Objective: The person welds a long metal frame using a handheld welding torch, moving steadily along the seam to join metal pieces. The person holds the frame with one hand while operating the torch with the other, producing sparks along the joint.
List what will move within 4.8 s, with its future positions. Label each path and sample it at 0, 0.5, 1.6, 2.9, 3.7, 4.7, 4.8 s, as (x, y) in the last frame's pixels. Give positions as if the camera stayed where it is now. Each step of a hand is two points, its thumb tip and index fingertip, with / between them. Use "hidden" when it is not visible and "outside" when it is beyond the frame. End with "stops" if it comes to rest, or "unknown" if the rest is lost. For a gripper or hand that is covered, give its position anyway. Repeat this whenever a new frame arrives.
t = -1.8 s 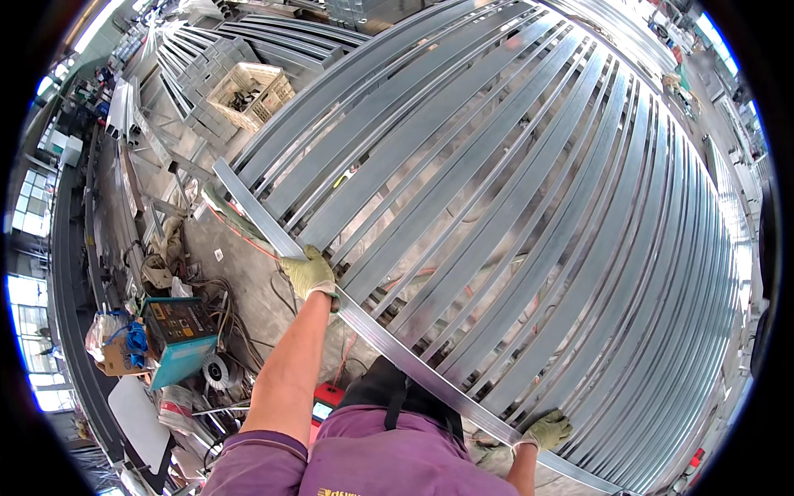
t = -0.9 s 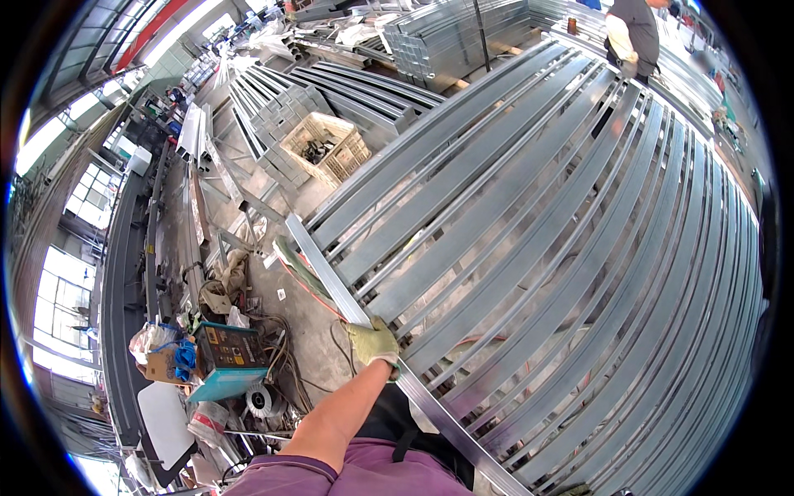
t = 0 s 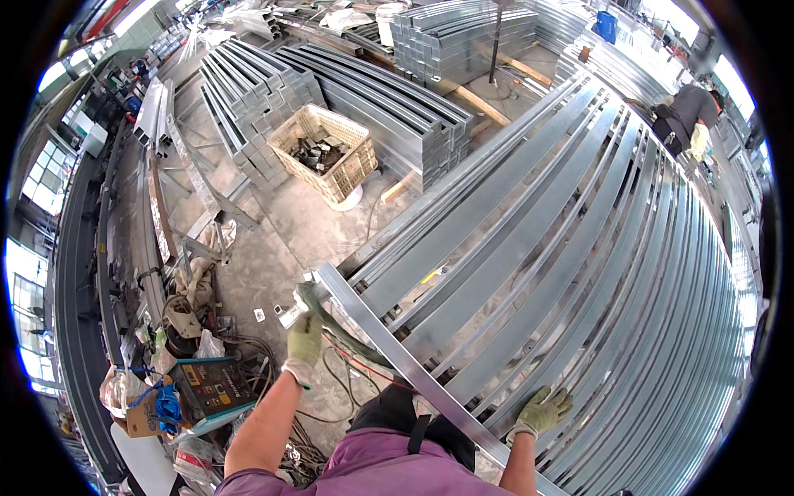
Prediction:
handheld welding torch: (304, 296) (307, 288) (271, 237) (521, 325) (506, 310) (410, 288) (411, 289)
left hand: (319, 318)/(315, 313) (311, 275)/(300, 282) (299, 328)/(314, 329) (464, 423)/(457, 409) (316, 270)/(311, 278) (310, 275)/(309, 289) (310, 275)/(309, 289)
right hand: (548, 390)/(567, 392) (553, 393)/(571, 394) (552, 391)/(568, 392) (528, 339)/(507, 334) (503, 332)/(500, 327) (406, 300)/(402, 295) (405, 302)/(402, 296)

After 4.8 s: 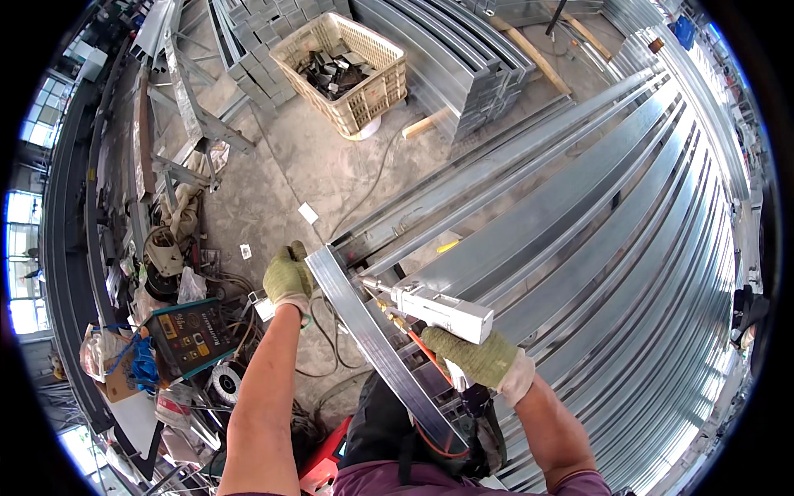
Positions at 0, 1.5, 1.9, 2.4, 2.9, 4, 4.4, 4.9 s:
handheld welding torch: (437, 312) (428, 321) (429, 322) (431, 324) (432, 328) (446, 347) stops
right hand: (428, 337)/(422, 316) (421, 341)/(412, 312) (436, 340)/(418, 318) (423, 357)/(418, 319) (419, 361)/(411, 321) (433, 380)/(425, 346) (441, 374)/(426, 347) (445, 380)/(428, 355)

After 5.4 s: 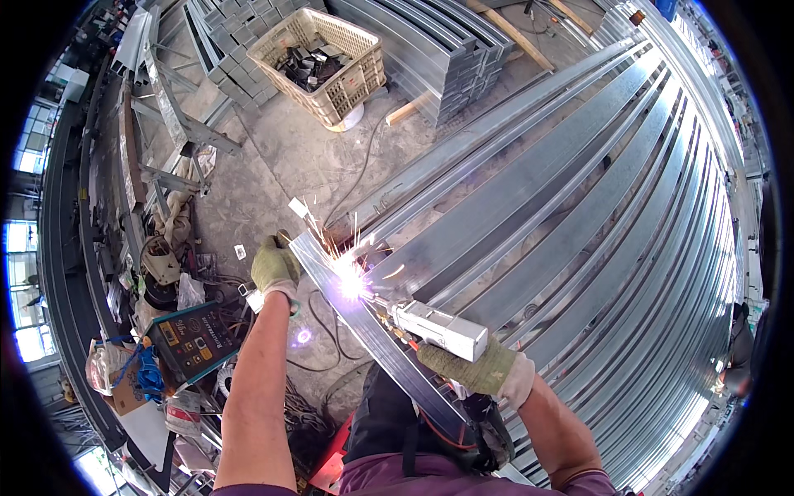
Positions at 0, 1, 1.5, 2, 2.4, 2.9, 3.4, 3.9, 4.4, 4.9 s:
handheld welding torch: (434, 327) (440, 334) (443, 337) (445, 340) (446, 343) (448, 345) (450, 348) (452, 351) (454, 356) (455, 358)
right hand: (432, 364)/(418, 337) (431, 369)/(420, 341) (437, 374)/(422, 346) (444, 367)/(428, 345) (440, 375)/(425, 344) (439, 378)/(425, 345) (458, 366)/(437, 348) (454, 388)/(436, 362) (458, 383)/(440, 354) (471, 382)/(445, 365)

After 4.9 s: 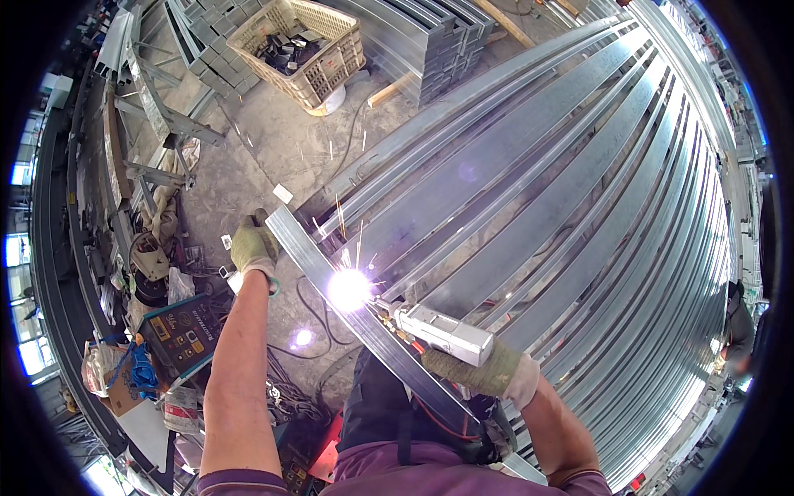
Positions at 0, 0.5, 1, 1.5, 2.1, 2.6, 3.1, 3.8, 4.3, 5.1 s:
handheld welding torch: (439, 332) (443, 337) (446, 340) (459, 345) (454, 349) (452, 350) (452, 352) (455, 356) (457, 358) (542, 390)
right hand: (457, 357)/(429, 340) (478, 349)/(445, 340) (445, 366)/(432, 343) (467, 374)/(449, 356) (454, 376)/(439, 353) (451, 379)/(439, 354) (449, 382)/(439, 358) (450, 384)/(441, 356) (460, 385)/(446, 364) (525, 417)/(523, 408)

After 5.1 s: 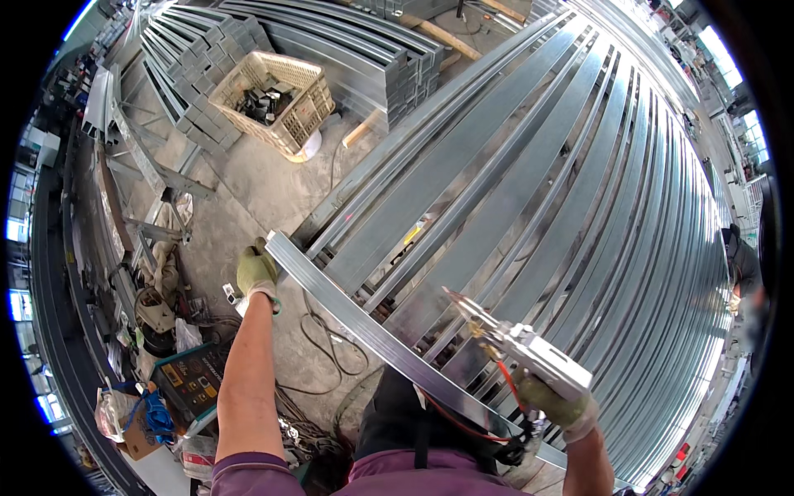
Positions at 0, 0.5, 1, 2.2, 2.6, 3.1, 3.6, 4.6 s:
handheld welding torch: (536, 356) (595, 323) (471, 336) (456, 336) (458, 336) (461, 338) (462, 341) (469, 347)
left hand: (260, 239)/(258, 254) (289, 245)/(276, 251) (292, 251)/(282, 265) stops
right hand: (526, 384)/(523, 377) (590, 358)/(581, 354) (471, 364)/(459, 343) (453, 361)/(440, 343) (457, 365)/(444, 349) (460, 364)/(448, 350) (461, 368)/(450, 352) (470, 374)/(457, 357)

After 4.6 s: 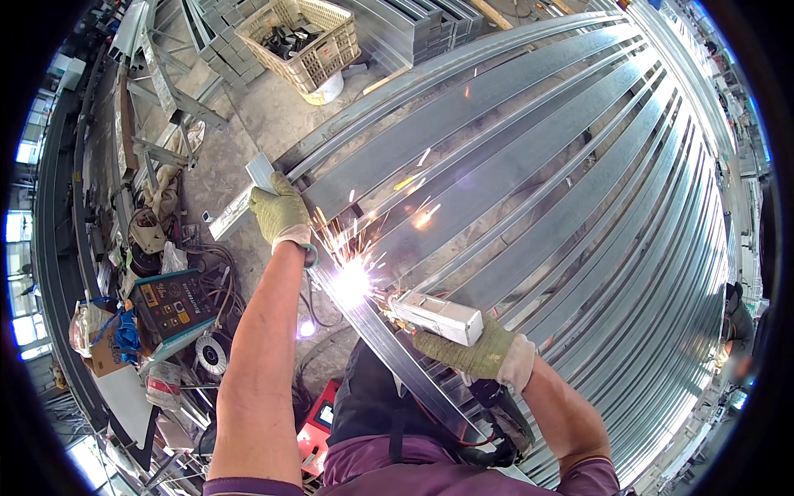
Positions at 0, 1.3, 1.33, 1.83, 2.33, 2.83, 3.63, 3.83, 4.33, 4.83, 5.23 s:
handheld welding torch: (432, 316) (439, 328) (439, 329) (442, 333) (447, 339) (459, 348) (452, 350) (452, 351) (454, 354) (458, 356) (460, 359)
right hand: (423, 346)/(417, 325) (428, 357)/(425, 334) (429, 357)/(425, 334) (431, 361)/(430, 339) (438, 368)/(432, 344) (447, 378)/(441, 353) (446, 379)/(439, 356) (444, 380)/(437, 357) (445, 384)/(442, 358) (452, 386)/(444, 362) (456, 387)/(447, 361)

